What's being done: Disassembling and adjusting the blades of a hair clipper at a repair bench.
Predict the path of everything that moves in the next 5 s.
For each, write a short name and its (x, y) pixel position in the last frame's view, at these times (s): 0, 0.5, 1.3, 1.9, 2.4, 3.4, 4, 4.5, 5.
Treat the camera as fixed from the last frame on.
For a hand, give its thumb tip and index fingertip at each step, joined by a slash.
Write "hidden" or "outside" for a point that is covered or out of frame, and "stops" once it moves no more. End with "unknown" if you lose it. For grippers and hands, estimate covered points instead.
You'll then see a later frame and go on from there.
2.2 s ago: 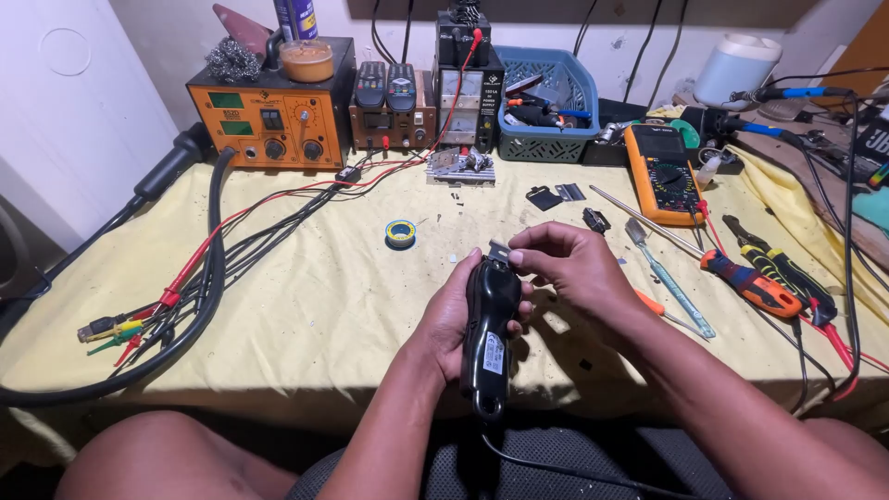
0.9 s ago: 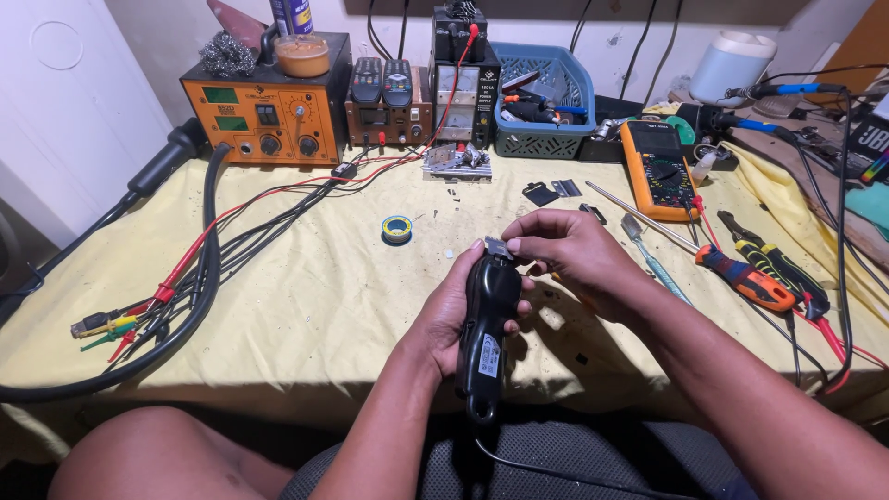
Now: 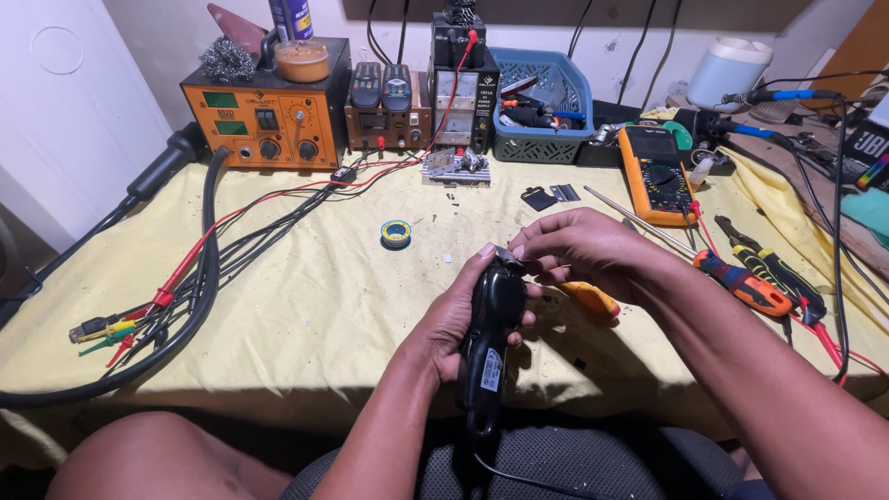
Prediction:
small metal cutter blade: (506, 256) (511, 259) (514, 261) (515, 259) (513, 257) (511, 262) (585, 221) (597, 267) (597, 270)
left hand: (499, 244)/(530, 269) (527, 271)/(530, 271) (534, 288)/(530, 275) (534, 291)/(528, 280) (536, 290)/(530, 283) (532, 291)/(530, 281) (515, 267)/(523, 277) (481, 240)/(514, 277) (466, 234)/(507, 273)
right hand: (519, 255)/(515, 254) (520, 265)/(516, 262) (521, 262)/(515, 257) (519, 263)/(517, 263) (517, 260)/(516, 264) (517, 264)/(518, 272) (594, 222)/(594, 224) (607, 266)/(607, 269) (607, 264)/(609, 270)

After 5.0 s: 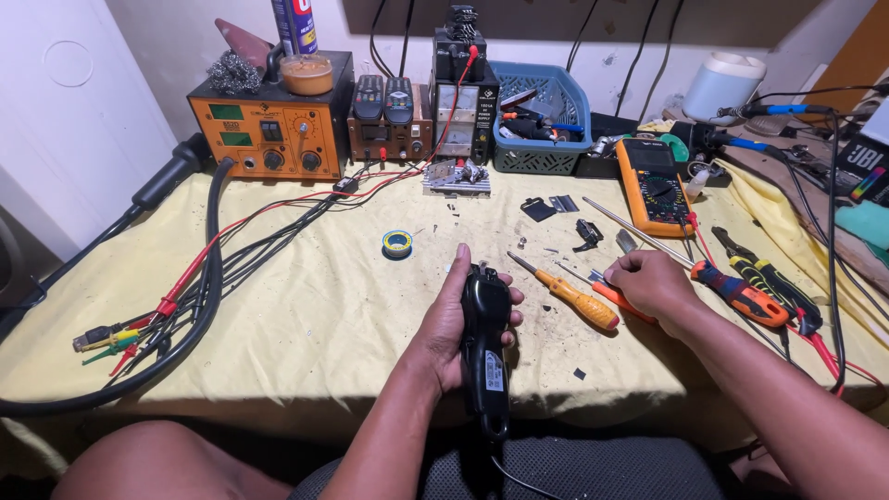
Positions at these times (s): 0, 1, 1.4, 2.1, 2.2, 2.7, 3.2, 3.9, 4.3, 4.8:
black corded hair clipper: (486, 350) (483, 331) (480, 333) (479, 337) (480, 338) (485, 342) stops
black blade holder with lever: (588, 235) (588, 235) (588, 235) (588, 235) (588, 235) (588, 235) (588, 235) (588, 235) (584, 238) (525, 240)
left hand: (469, 242)/(509, 281) (456, 249)/(481, 265) (451, 254)/(486, 270) (457, 258)/(497, 278) (458, 255)/(498, 275) (465, 250)/(507, 266) (467, 251)/(509, 263) (462, 251)/(509, 274) stops
right hand: (607, 272)/(609, 278) (599, 221)/(591, 219) (596, 216)/(590, 215) (566, 207)/(572, 212) (563, 206)/(572, 210) (574, 205)/(581, 202) (579, 217)/(584, 208) (586, 216)/(600, 225) (580, 241)/(588, 236) (541, 260)/(528, 230)

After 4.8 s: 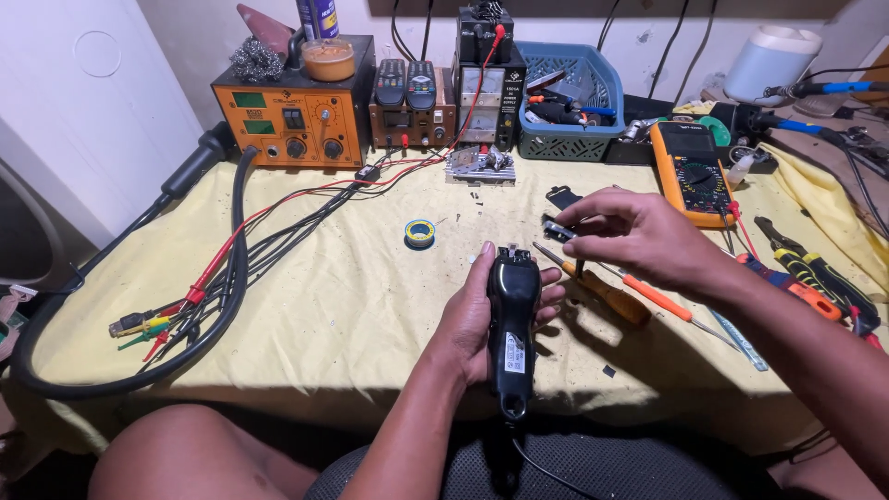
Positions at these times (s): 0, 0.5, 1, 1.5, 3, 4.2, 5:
black blade holder with lever: (558, 231) (527, 250) (533, 256) (542, 258) (531, 263) (524, 260) (522, 261)
left hand: (495, 244)/(538, 265) (508, 241)/(536, 269) (518, 236)/(547, 262) (526, 238)/(550, 262) (547, 278)/(550, 265) (545, 263)/(547, 265) (519, 251)/(538, 263)
right hand: (572, 250)/(558, 219) (542, 272)/(525, 231) (541, 279)/(523, 242) (549, 280)/(530, 243) (547, 271)/(531, 246) (540, 270)/(526, 251) (575, 233)/(557, 223)

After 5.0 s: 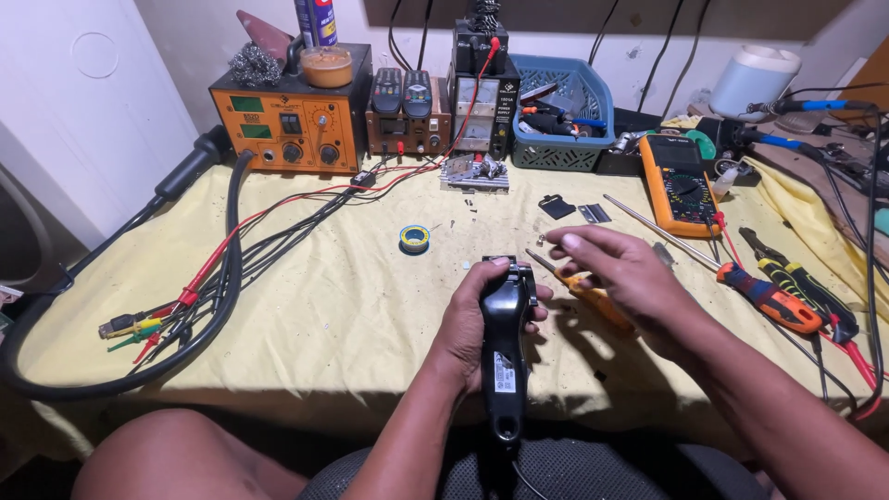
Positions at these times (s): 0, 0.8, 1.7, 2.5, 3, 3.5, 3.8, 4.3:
black corded hair clipper: (504, 350) (492, 312) (496, 314) (498, 315) (503, 318) (506, 319) (509, 321) (511, 325)
black blade holder with lever: (514, 268) (488, 243) (496, 243) (496, 244) (496, 244) (506, 244) (511, 247) (515, 252)
left hand: (511, 258)/(529, 270) (480, 231)/(493, 237) (489, 232)/(498, 239) (485, 231)/(500, 237) (484, 237)/(501, 240) (497, 237)/(512, 241) (502, 237)/(512, 240) (511, 240)/(515, 247)
right hand: (565, 241)/(548, 232) (607, 252)/(602, 246) (598, 240)/(600, 239) (534, 261)/(531, 255) (504, 243)/(500, 232) (511, 234)/(506, 232) (506, 239)/(502, 237) (514, 243)/(508, 243)

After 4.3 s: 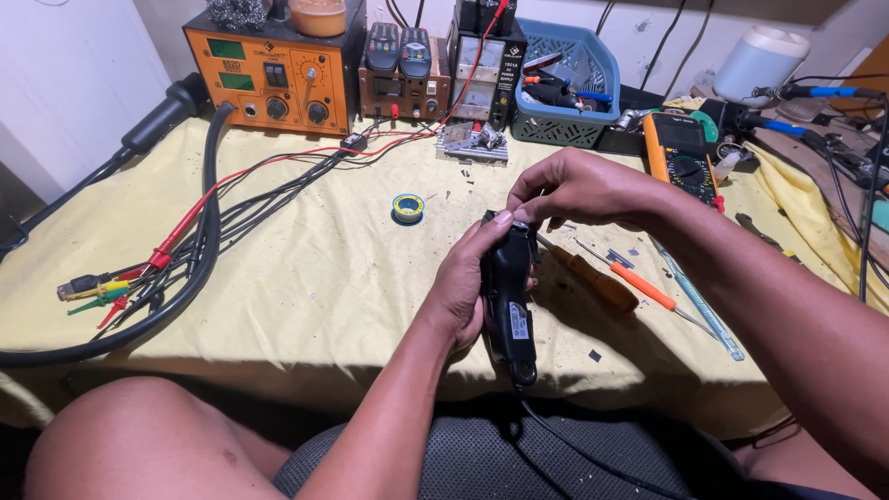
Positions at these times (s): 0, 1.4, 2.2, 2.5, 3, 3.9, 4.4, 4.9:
yellow-handled screwdriver: (594, 279) (594, 279) (594, 279) (594, 279) (594, 279) (595, 270) (655, 179) (636, 170)
left hand: (516, 213)/(518, 221) (528, 219)/(527, 229) (534, 224)/(536, 221) (529, 225)/(533, 222) (521, 223)/(525, 233) stops
right hand: (517, 217)/(511, 217) (523, 225)/(522, 221) (522, 229)/(521, 226) (529, 228)/(526, 223) (640, 227)/(635, 232) (597, 287)/(593, 268) (672, 169)/(689, 156) (657, 145)/(667, 131)

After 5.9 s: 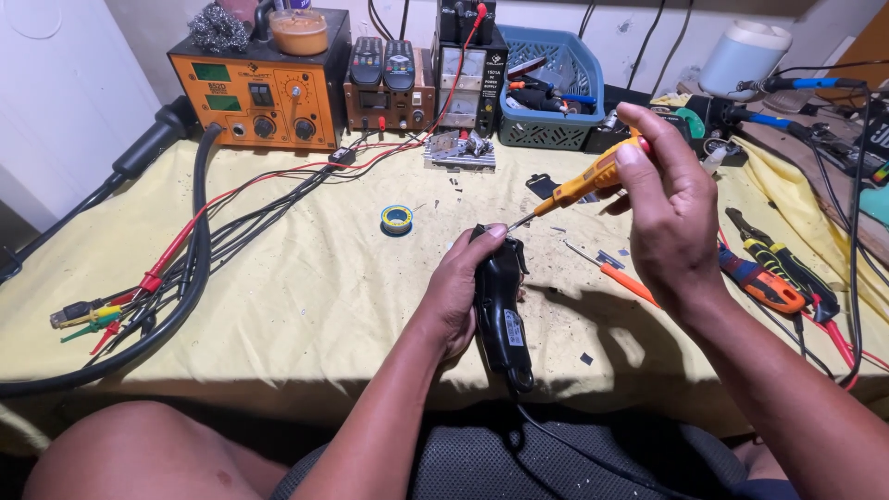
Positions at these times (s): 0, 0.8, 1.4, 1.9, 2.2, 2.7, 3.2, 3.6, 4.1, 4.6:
yellow-handled screwdriver: (590, 181) (589, 174) (589, 179) (592, 177) (594, 178) (590, 178) (591, 177) (587, 180) (627, 171) (580, 271)
right hand: (625, 150)/(614, 108) (641, 140)/(618, 102) (637, 140)/(618, 104) (642, 131)/(617, 112) (646, 135)/(617, 110) (609, 136)/(607, 116) (631, 138)/(610, 110) (606, 139)/(597, 136) (648, 165)/(669, 167) (595, 288)/(579, 259)

